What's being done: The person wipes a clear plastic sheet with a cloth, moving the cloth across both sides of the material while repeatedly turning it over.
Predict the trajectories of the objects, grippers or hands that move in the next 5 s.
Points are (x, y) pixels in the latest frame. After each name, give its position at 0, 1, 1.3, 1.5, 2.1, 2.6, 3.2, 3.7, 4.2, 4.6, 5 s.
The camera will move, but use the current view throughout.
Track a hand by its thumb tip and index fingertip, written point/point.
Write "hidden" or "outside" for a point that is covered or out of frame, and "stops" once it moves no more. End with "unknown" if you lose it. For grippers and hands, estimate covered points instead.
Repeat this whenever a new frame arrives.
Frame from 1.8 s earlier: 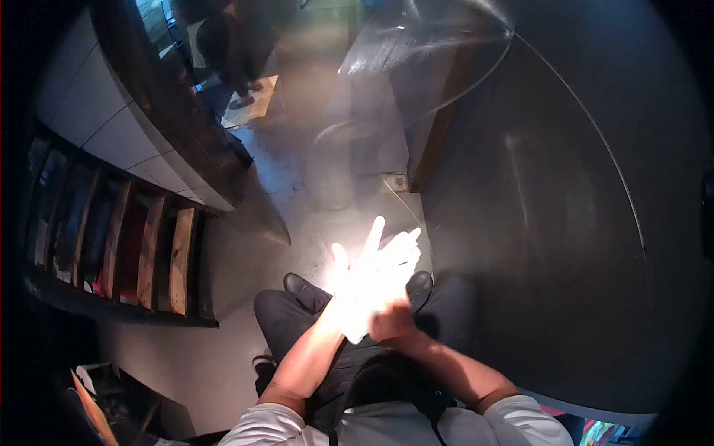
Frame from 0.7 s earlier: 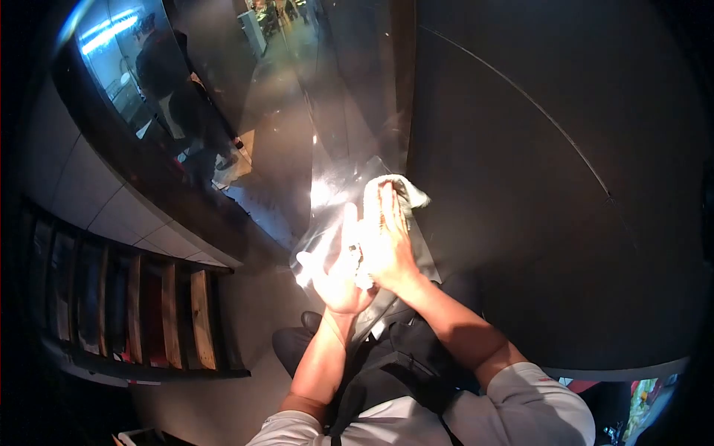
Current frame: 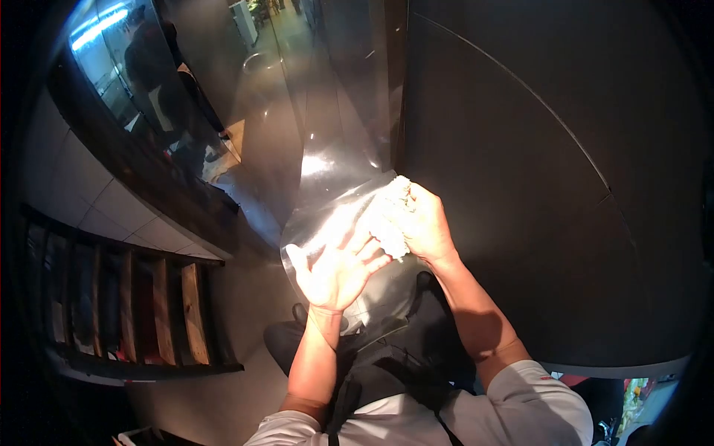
light green cloth: (389, 217) (334, 253) (386, 217) (386, 218) (391, 221) (449, 198) (361, 247) (353, 267) (342, 222) (359, 260) (319, 280)
clear plastic curtain strip: (344, 201) (350, 191) (343, 195) (337, 195) (338, 196) (333, 195) (339, 189) (346, 197) (335, 185) (326, 195) (347, 204)
left hand: (286, 242)/(348, 205) (312, 226)/(350, 197) (294, 244)/(350, 208) (287, 240)/(334, 203) (288, 241)/(336, 206) (270, 249)/(314, 209) (285, 234)/(337, 198) (325, 243)/(360, 239) (338, 293)/(356, 274) (274, 243)/(329, 201) (277, 235)/(332, 216)
right hand: (385, 203)/(384, 197) (337, 303)/(325, 281) (374, 225)/(390, 184) (380, 207)/(381, 200) (387, 210)/(380, 202) (463, 177)/(456, 170) (345, 284)/(340, 258) (338, 309)/(333, 275) (335, 248)/(336, 188) (339, 296)/(341, 255) (298, 325)/(294, 279)

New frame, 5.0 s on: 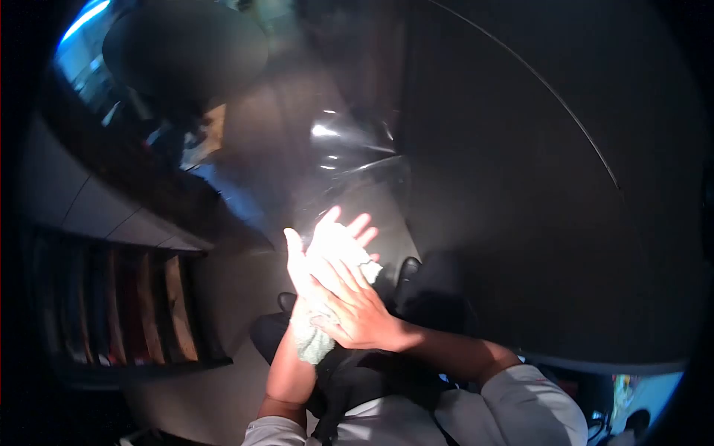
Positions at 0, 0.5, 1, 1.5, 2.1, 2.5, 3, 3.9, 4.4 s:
light green cloth: (332, 273) (344, 248) (330, 277) (327, 291) (370, 241) (341, 236) (358, 224) (333, 280) (327, 281)
clear plastic curtain strip: (357, 195) (336, 188) (339, 188) (332, 223) (337, 235) (322, 240) (327, 232) (356, 228) (357, 231)
left hand: (285, 229)/(340, 207) (301, 297)/(329, 274) (267, 255)/(318, 218) (264, 253)/(311, 219) (285, 226)/(340, 208) (274, 224)/(335, 216) (284, 223)/(337, 207) (297, 224)/(339, 205) (283, 236)/(316, 208)
right hand: (313, 321)/(307, 275) (334, 260)/(333, 214) (316, 310)/(313, 272) (319, 330)/(310, 308) (348, 259)/(345, 237) (328, 243)/(326, 226) (330, 256)/(334, 229) (315, 306)/(308, 276) (318, 309)/(304, 285)

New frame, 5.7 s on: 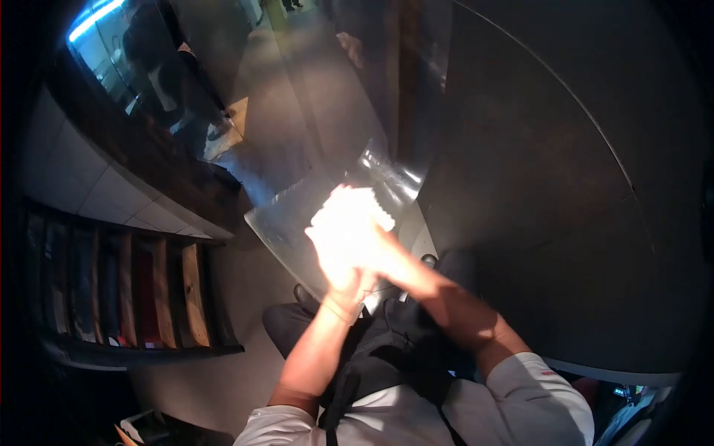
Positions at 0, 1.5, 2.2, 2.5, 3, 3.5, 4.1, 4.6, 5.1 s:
light green cloth: (351, 221) (323, 239) (370, 245) (346, 263) (383, 220) (411, 249) (365, 246) (372, 223) (367, 241)
clear plastic curtain strip: (357, 195) (386, 213) (398, 208) (388, 206) (378, 189) (369, 198) (358, 193) (348, 192) (347, 192)
left hand: (295, 232)/(337, 194) (304, 226)/(342, 197) (307, 242)/(337, 210) (325, 236)/(328, 208) (316, 243)/(331, 226) (307, 206)/(332, 170) (297, 210)/(345, 174) (297, 214)/(350, 184) (292, 219)/(338, 185)
right hand: (334, 235)/(333, 204) (318, 257)/(322, 230) (343, 265)/(347, 226) (337, 272)/(335, 234) (376, 220)/(373, 209) (416, 242)/(409, 231) (343, 272)/(342, 231) (348, 240)/(351, 204) (346, 260)/(347, 220)

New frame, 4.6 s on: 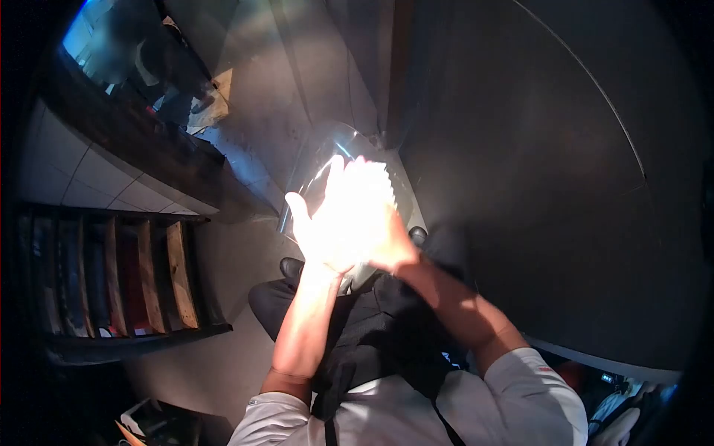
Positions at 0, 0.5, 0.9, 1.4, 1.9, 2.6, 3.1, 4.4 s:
light green cloth: (366, 201) (360, 220) (347, 229) (331, 253) (358, 225) (387, 161) (415, 208) (334, 217)
clear plastic curtain strip: (340, 167) (339, 167) (339, 166) (334, 180) (334, 177) (342, 176) (354, 167) (320, 154)
left hand: (285, 192)/(343, 158) (280, 197)/(330, 160) (277, 189)/(332, 155) (286, 197)/(329, 159) (280, 192)/(331, 153) (314, 216)/(372, 176) (301, 186)/(342, 153) (287, 190)/(326, 152)
right hand: (340, 219)/(343, 181) (338, 240)/(339, 197) (334, 242)/(327, 201) (335, 254)/(331, 216) (341, 238)/(345, 196) (377, 166)/(376, 168) (420, 199)/(408, 200) (327, 233)/(321, 195)

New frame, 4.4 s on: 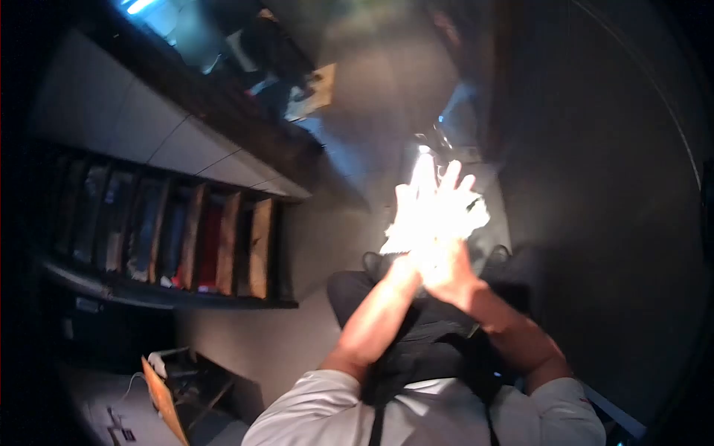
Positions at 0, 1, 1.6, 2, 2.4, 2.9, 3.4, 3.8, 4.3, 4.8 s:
light green cloth: (435, 221) (445, 205) (490, 155) (530, 166) (483, 174) (494, 150) (481, 145) (482, 160) (493, 148) (453, 211)
clear plastic curtain strip: (430, 162) (461, 144) (459, 156) (462, 155) (462, 144) (461, 154) (448, 150) (451, 137) (459, 133) (467, 134)
left hand: (395, 189)/(435, 160) (429, 154)/(465, 134) (439, 174)/(484, 170) (398, 172)/(442, 144) (396, 180)/(449, 150) (414, 193)/(462, 167) (429, 184)/(466, 153) (418, 178)/(453, 152) (450, 187)/(478, 161) (420, 157)/(467, 136)
right hand: (426, 234)/(427, 199) (426, 228)/(434, 180) (482, 169)/(485, 159) (519, 166)/(517, 161) (461, 188)/(464, 153) (469, 177)/(475, 155) (463, 175)/(466, 145) (457, 180)/(459, 143) (484, 163)/(488, 133) (453, 234)/(442, 208)

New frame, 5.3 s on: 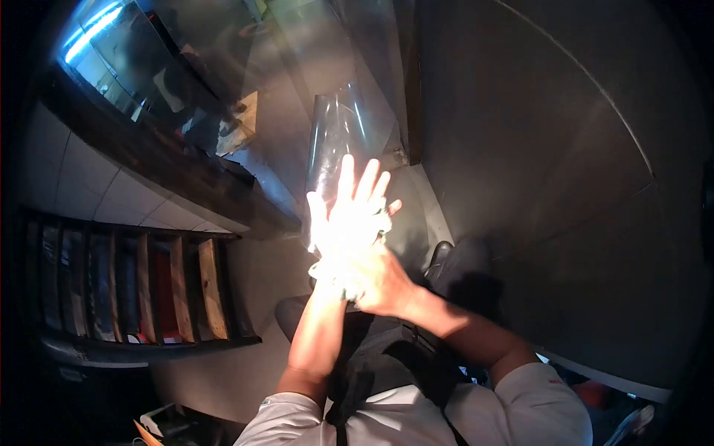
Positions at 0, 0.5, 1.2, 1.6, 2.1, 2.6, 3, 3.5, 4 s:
light green cloth: (350, 243) (363, 241) (357, 161) (364, 143) (374, 164) (378, 172) (360, 241) (393, 150) (333, 103)
clear plastic curtain strip: (346, 145) (356, 156) (342, 127) (342, 112) (347, 106) (345, 117) (376, 156) (367, 94) (351, 87)
left hand: (307, 192)/(353, 158) (338, 211)/(365, 175) (338, 204)/(356, 165) (337, 208)/(369, 178) (357, 215)/(368, 181) (359, 232)/(391, 209) (316, 198)/(348, 178) (323, 152)/(395, 127) (312, 167)/(389, 153)
right hand: (342, 273)/(333, 241) (355, 264)/(356, 221) (352, 197)/(347, 152) (363, 167)/(355, 134) (361, 198)/(360, 171) (384, 173)/(383, 143) (366, 240)/(355, 237) (361, 164)/(375, 111) (329, 119)/(306, 69)

